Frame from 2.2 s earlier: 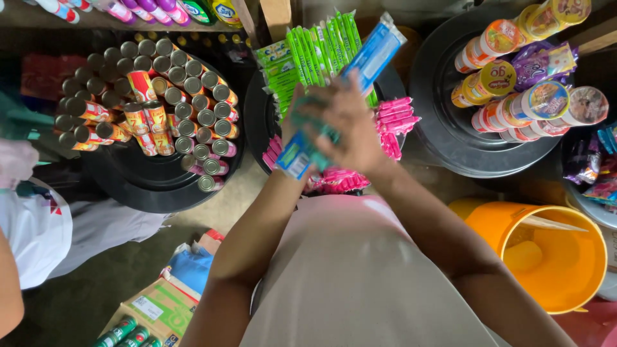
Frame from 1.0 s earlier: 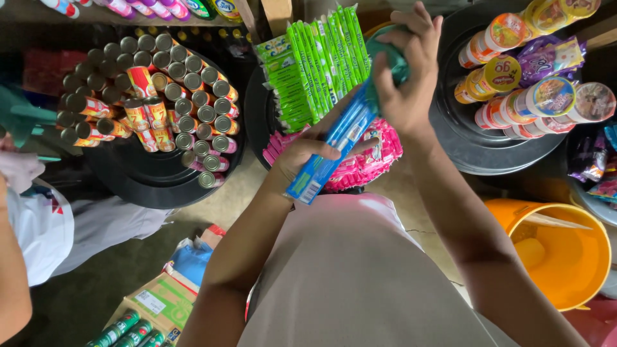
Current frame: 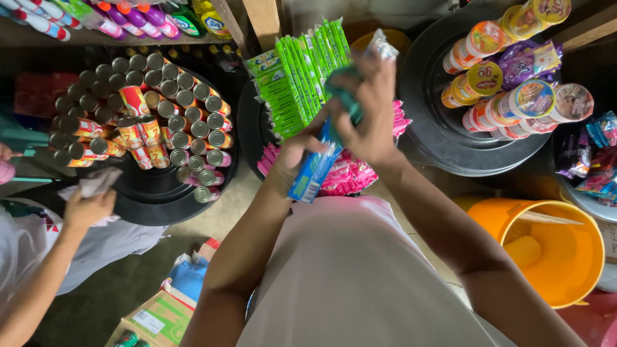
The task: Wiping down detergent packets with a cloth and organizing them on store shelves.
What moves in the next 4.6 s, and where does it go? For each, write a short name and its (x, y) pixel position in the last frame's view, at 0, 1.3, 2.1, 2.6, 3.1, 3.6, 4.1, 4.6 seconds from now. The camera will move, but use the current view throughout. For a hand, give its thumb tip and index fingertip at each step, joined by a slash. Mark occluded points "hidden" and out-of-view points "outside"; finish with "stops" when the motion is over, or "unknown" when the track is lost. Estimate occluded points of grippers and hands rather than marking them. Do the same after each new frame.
blue Surf detergent packet: (337, 120) (330, 76) (328, 107) (332, 112) (323, 128) (311, 112) (319, 104) (328, 78)
teal cloth: (344, 92) (303, 151) (430, 69) (424, 63) (355, 69) (320, 64) (299, 117) (305, 115)
left hand: (320, 145)/(337, 109) (269, 73)/(322, 42) (303, 84)/(363, 77) (314, 109)/(352, 86) (309, 118)/(340, 90) (288, 87)/(319, 74) (275, 89)/(309, 83) (266, 71)/(324, 50)
right hand: (341, 102)/(342, 80) (299, 151)/(294, 136) (472, 45)/(435, 27) (462, 36)/(439, 9) (340, 74)/(344, 49) (310, 72)/(315, 46) (299, 131)/(295, 108) (303, 127)/(301, 103)

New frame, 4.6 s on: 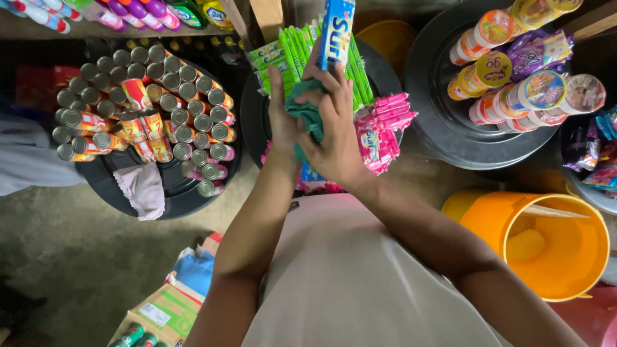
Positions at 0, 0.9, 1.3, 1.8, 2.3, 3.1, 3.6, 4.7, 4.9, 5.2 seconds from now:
blue Surf detergent packet: (328, 72) (334, 129) (327, 116) (323, 83) (328, 74) (301, 63) (300, 71) (336, 93) (334, 54) (364, 42)
teal cloth: (306, 111) (357, 54) (310, 126) (299, 134) (308, 139) (359, 172) (358, 177) (418, 157) (388, 157) (353, 145)
left hand: (266, 68)/(323, 44) (296, 96)/(350, 88) (278, 93)/(315, 75) (268, 65)/(327, 46) (273, 57)/(330, 31) (297, 38)/outside (266, 21)/outside (255, 68)/(263, 52) outside (343, 2)/(329, 23)
right hand: (304, 123)/(301, 99) (349, 65)/(358, 38) (309, 142)/(305, 114) (299, 146)/(292, 120) (308, 143)/(301, 120) (360, 121)/(330, 139) (345, 133)/(338, 142) (411, 107)/(406, 123) (383, 113)/(370, 121) (361, 97)/(346, 88)

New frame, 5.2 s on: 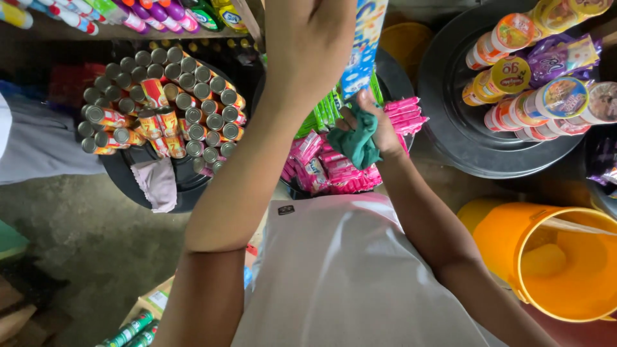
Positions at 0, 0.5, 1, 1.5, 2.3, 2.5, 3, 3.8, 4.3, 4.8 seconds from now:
blue Surf detergent packet: (366, 34) (346, 33) (349, 45) (339, 64) outside outside outside outside outside outside
teal cloth: (356, 139) (362, 148) (385, 148) (386, 184) (388, 99) (382, 57) outside outside outside outside
left hand: outside/(328, 11) outside (334, 15)/outside outside outside outside outside outside outside outside
right hand: (364, 91)/(351, 82) (372, 100)/(364, 110) (392, 102)/(390, 103) (376, 142)/(361, 138) (378, 28)/(372, 16) outside outside outside outside outside

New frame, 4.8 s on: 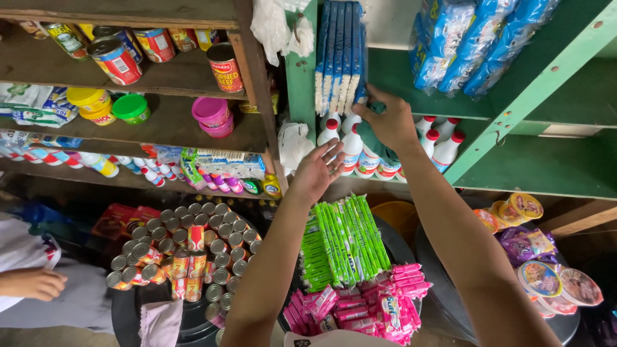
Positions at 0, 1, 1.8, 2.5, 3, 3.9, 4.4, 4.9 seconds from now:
blue Surf detergent packet: (362, 63) (396, 24) (332, 26) (323, 37) (325, 36) (327, 28) (338, 47) hidden
teal cloth: (376, 135) (404, 108) (338, 101) (342, 107) (351, 113) (356, 108) (375, 188) (385, 252)
left hand: (324, 145)/(336, 142) (334, 153)/(347, 150) (330, 156)/(343, 152) (330, 165)/(340, 161) (308, 141)/(320, 135) (318, 91)/(311, 65) (321, 133)/(321, 118) (399, 262)/(375, 234)
right hand: (355, 110)/(367, 85) (430, 57)/(416, 64) (328, 49)/(344, 29) (317, 69)/(329, 50) (317, 78)/(331, 60) (319, 68)/(333, 43) (389, 144)/(380, 147) (396, 221)/(383, 231)

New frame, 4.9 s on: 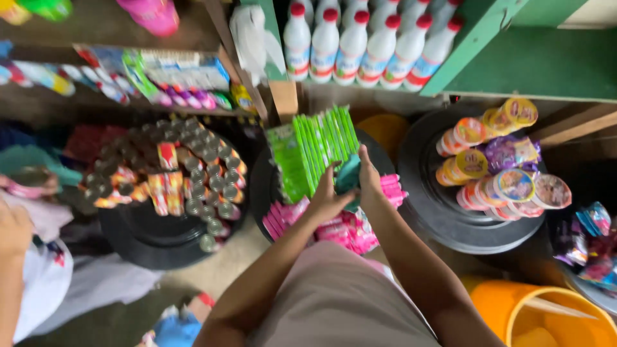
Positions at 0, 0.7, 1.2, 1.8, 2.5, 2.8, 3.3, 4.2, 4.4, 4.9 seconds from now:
teal cloth: (348, 179) (357, 190) (337, 187) (295, 204) (331, 192) (335, 159) (359, 118) (326, 165) (351, 115) (369, 121)
green Surf detergent packet: (304, 154) (304, 154) (276, 152) (318, 139) (354, 144) (352, 134) (355, 146) (347, 137) (342, 164) (357, 171)
left hand: (359, 191)/(339, 161) (306, 164)/(285, 156) (282, 171)/(277, 161) (297, 161)/(315, 149) (318, 151)/(344, 138) (317, 142)/(339, 130) (314, 136)/(344, 126) (295, 136)/(331, 120) (299, 145)/(341, 135) (352, 180)/(356, 153)
right hand: (364, 147)/(350, 158) (360, 172)/(349, 175) (336, 179)/(331, 180) (314, 215)/(290, 204) (340, 204)/(324, 186) (335, 179)/(321, 158) (356, 138)/(352, 108) (328, 187)/(313, 160) (352, 133)/(347, 114) (368, 137)/(362, 123)

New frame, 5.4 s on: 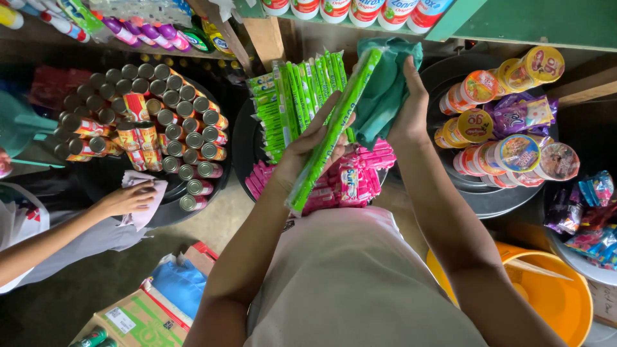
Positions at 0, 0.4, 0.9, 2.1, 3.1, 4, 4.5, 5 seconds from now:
teal cloth: (386, 87) (374, 61) (337, 86) (293, 163) (346, 140) (330, 175) stops
green Surf detergent packet: (335, 130) (323, 132) (319, 140) (298, 106) (295, 89) (344, 142) (364, 109) (326, 119)
left hand: (319, 131)/(339, 98) (309, 118)/(339, 96) (304, 129)/(331, 108) (245, 92)/(288, 66) (282, 87)/(280, 47) (345, 164)/(353, 131) (302, 140)/(308, 132) (313, 108)/(311, 93)
right hand: (411, 57)/(370, 57) (388, 68)/(389, 37) (339, 115)/(328, 87) (308, 181)/(286, 162) (349, 127)/(343, 118) (388, 91)/(371, 86) (453, 69)/(438, 66) (368, 114)/(349, 116)

